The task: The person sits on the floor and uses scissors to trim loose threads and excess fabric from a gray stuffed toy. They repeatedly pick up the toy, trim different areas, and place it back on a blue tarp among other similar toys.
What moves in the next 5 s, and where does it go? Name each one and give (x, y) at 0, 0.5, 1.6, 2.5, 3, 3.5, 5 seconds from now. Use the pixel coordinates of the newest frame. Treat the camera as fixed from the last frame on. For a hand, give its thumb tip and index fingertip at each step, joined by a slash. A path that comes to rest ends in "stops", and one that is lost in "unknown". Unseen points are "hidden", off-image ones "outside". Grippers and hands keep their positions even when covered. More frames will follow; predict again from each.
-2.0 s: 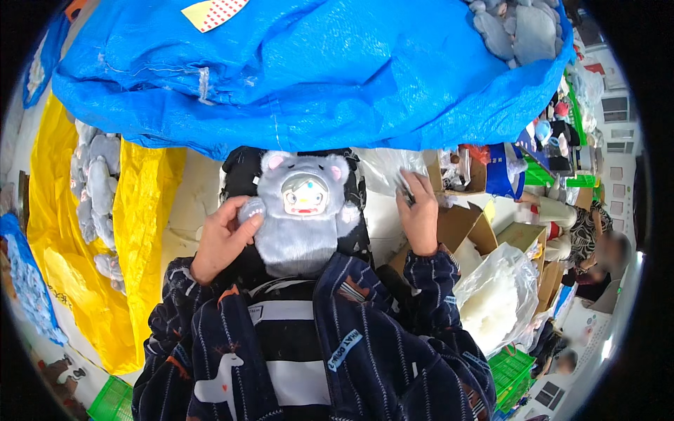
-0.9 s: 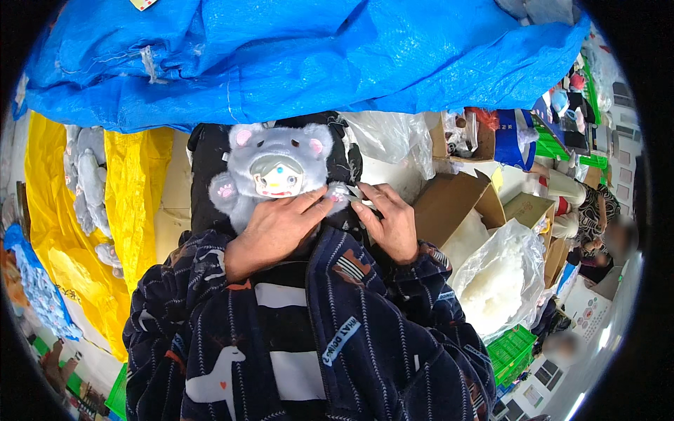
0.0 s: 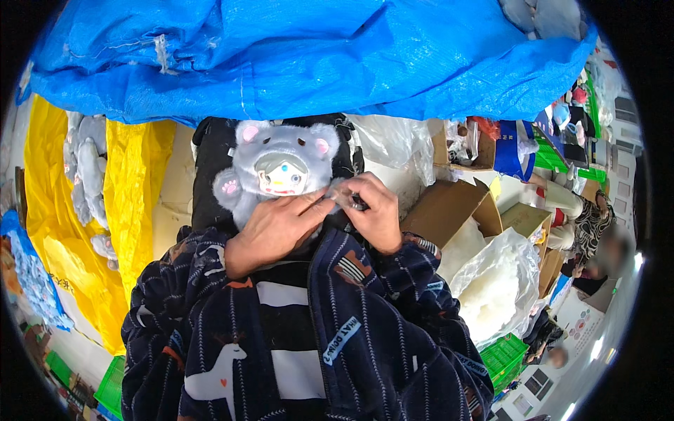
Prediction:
gray plush toy: (281, 177) (282, 174) (317, 162) (308, 146) (300, 147) (297, 163) (253, 148)
small thread scissors: (351, 198) (360, 193) hidden (269, 219) (265, 213) (280, 218) (278, 225)
left hand: (317, 221)/(330, 200) (304, 230)/(316, 212) (235, 199)/(240, 186) (255, 248)/(247, 242) (236, 239)/(224, 221) (255, 233)/(252, 231) (226, 220)/(227, 218)
right hand: (340, 199)/(344, 182) (343, 194)/(351, 179) (265, 197)/(278, 180) (254, 222)/(271, 211) (248, 220)/(259, 218) (266, 229)/(271, 226) (264, 232)/(271, 220)

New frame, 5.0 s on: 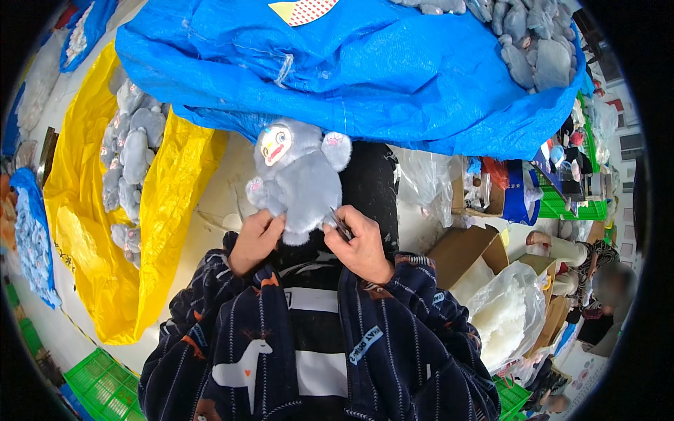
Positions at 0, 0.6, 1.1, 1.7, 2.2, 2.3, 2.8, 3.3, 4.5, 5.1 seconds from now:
gray plush toy: (298, 179) (277, 195) (71, 158) (90, 170) stops
gray plush toy: (432, 5) (432, 5) (432, 5) (457, 11) (356, 201) (351, 208) (334, 193) (338, 203) (372, 233) (375, 239)
small thread scissors: (340, 224) (342, 214) (440, 13) (494, 25) (399, 222) (398, 216) (396, 183) (414, 191) (363, 274) (388, 261)
left hand: (284, 222)/(283, 223) (226, 182)/(243, 168) (161, 172)/(168, 161) (258, 162)/(267, 162) (339, 203)/(339, 169) (328, 211)/(325, 180) (309, 216)/(311, 167) (322, 212)/(323, 191) (349, 254)/(357, 226) (353, 252)/(360, 230)
right hand: (327, 228)/(334, 220) (321, 215)/(321, 180) (430, 15)/(435, 17) (484, 20)/(485, 23) (385, 220)/(386, 205) (381, 218)/(381, 206) (371, 189)/(373, 171) (393, 183)/(401, 165) (368, 265)/(369, 248) (375, 263)/(380, 248)

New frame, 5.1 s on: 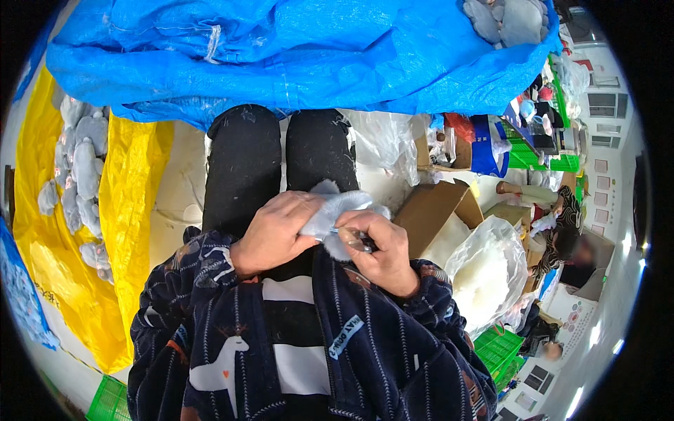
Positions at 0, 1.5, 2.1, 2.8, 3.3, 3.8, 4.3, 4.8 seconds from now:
gray plush toy: (339, 217) (332, 203) (328, 213) (332, 217) (325, 215) (304, 200) (292, 178) (292, 174)
small thread scissors: (357, 239) (319, 227) (347, 226) (369, 237) (370, 191) (315, 205) (336, 162) (332, 157)
left hand: (317, 232)/(321, 207) (319, 222)/(323, 192) (323, 230)/(332, 194) (319, 222)/(332, 207) (303, 223)/(311, 211) (299, 209)/(303, 187) (281, 161)/(280, 142) (268, 139)/(284, 143)
right hand: (343, 242)/(346, 226) (330, 233)/(326, 210) (346, 227)/(346, 208) (370, 231)/(373, 218) (360, 199)/(358, 202) (325, 192)/(331, 180) (326, 168)/(325, 155) (336, 172)/(333, 147)

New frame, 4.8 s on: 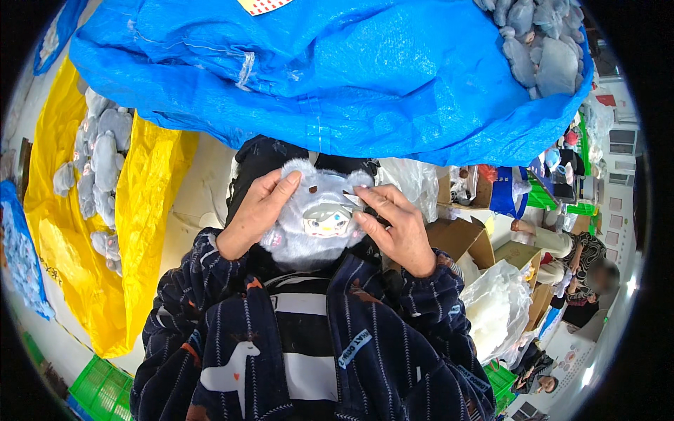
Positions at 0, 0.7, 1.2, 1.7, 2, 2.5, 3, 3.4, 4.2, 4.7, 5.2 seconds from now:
gray plush toy: (316, 216) (316, 216) (317, 217) (314, 214) (320, 214) (317, 211) (315, 207) (309, 207) (303, 207) stops
small thread scissors: (358, 202) (347, 198) (377, 205) (399, 209) (409, 212) (402, 222) (295, 217) (298, 215) (293, 221) (295, 224) (281, 223)
left hand: (296, 175)/(311, 178) (301, 176)/(314, 181) (305, 175)/(313, 183) (292, 172)/(303, 175) (295, 174)/(304, 171) (284, 230)/(280, 209) (284, 229)/(285, 215) (283, 231)/(283, 216) (275, 230)/(283, 221) (275, 229)/(285, 221) (280, 232)/(291, 223)
right hand: (359, 218)/(360, 192) (351, 209)/(348, 186) (377, 192)/(365, 173) (361, 188)/(366, 186) (397, 205)/(396, 205) (386, 220)/(389, 199) (303, 226)/(304, 205) (309, 226)/(307, 204) (299, 233)/(300, 208) (299, 232)/(295, 206) (294, 233)/(284, 208)

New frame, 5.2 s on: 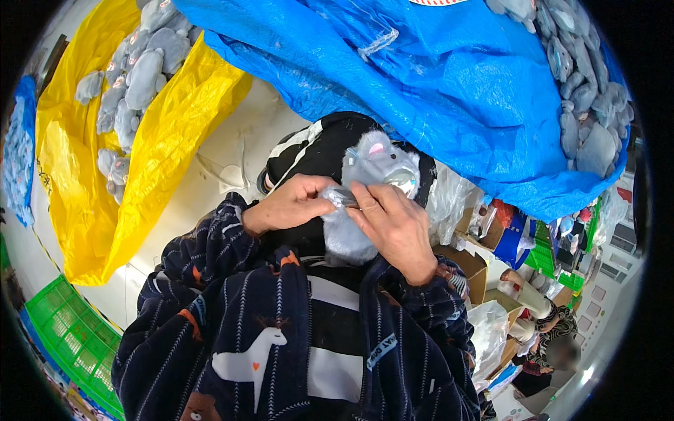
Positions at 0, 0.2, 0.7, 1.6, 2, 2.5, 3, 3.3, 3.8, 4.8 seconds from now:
gray plush toy: (366, 189) (366, 189) (371, 190) (374, 198) (370, 189) (386, 191) (385, 190) (385, 189) (384, 190) (394, 194)
small thread scissors: (345, 198) (343, 198) (356, 199) (449, 242) (405, 229) (419, 238) (412, 228) (411, 244) (406, 227) (391, 246)
left hand: (333, 208)/(345, 202) (333, 205)/(347, 200) (333, 204)/(344, 197) (319, 189)/(330, 172) (381, 232)/(388, 218) (399, 227)/(403, 213) (397, 227)/(402, 212) (399, 225)/(401, 210) (398, 224)/(400, 210) (354, 229)/(349, 235)
right hand: (354, 212)/(357, 185) (346, 212)/(352, 187) (350, 197)/(354, 185) (441, 238)/(446, 235) (398, 224)/(399, 221) (412, 235)/(424, 224) (406, 227)/(417, 214) (401, 237)/(406, 236) (397, 231)/(405, 225) (385, 245)/(386, 245)

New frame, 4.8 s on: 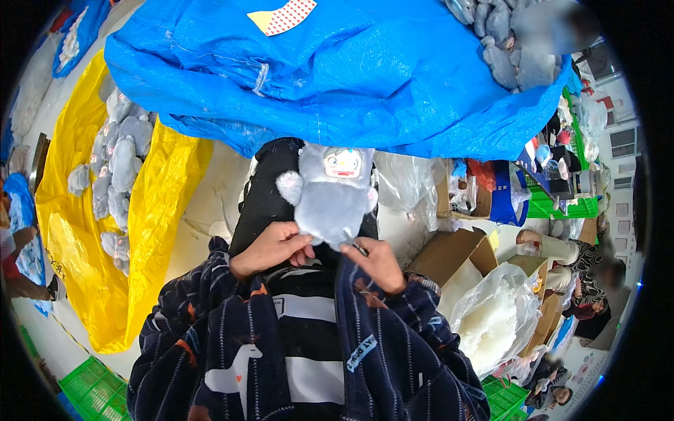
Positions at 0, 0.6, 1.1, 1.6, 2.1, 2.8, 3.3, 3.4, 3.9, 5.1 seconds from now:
gray plush toy: (332, 195) (306, 203) (315, 208) (282, 216) (97, 175) hidden hidden hidden hidden hidden
small thread scissors: (356, 244) (351, 236) (347, 255) (351, 202) (412, 136) (492, 70) (319, 12) (305, 20) (265, 11) (468, 44)
sheet of red stickers: (282, 17) (282, 17) (282, 17) (282, 17) (282, 17) (282, 17) (277, 16) (276, 17) (245, 23) (453, 27)
large blue tarp: (335, 72) (335, 72) (335, 72) (335, 72) (335, 72) (335, 72) (329, 55) (342, 58) (332, 62) (355, 85)
left hand: (310, 237)/(311, 245) (277, 235)/(290, 237) (283, 245)/(290, 212) (245, 222)/(247, 204) (82, 225)/(83, 208) (160, 101)/(154, 96) (197, 42)/(210, 47) (183, 41)/(195, 39) (158, 56)/(167, 48) (240, 97)/(236, 94)
right hand: (348, 244)/(353, 245) (342, 243)/(338, 255) (331, 252)/(330, 247) (324, 213)/(334, 195) (391, 127)/(394, 120) (492, 73)/(495, 74) (302, 20)/(328, 16) (289, 25)/(303, 26) (254, 21)/(279, 18) (461, 38)/(469, 44)

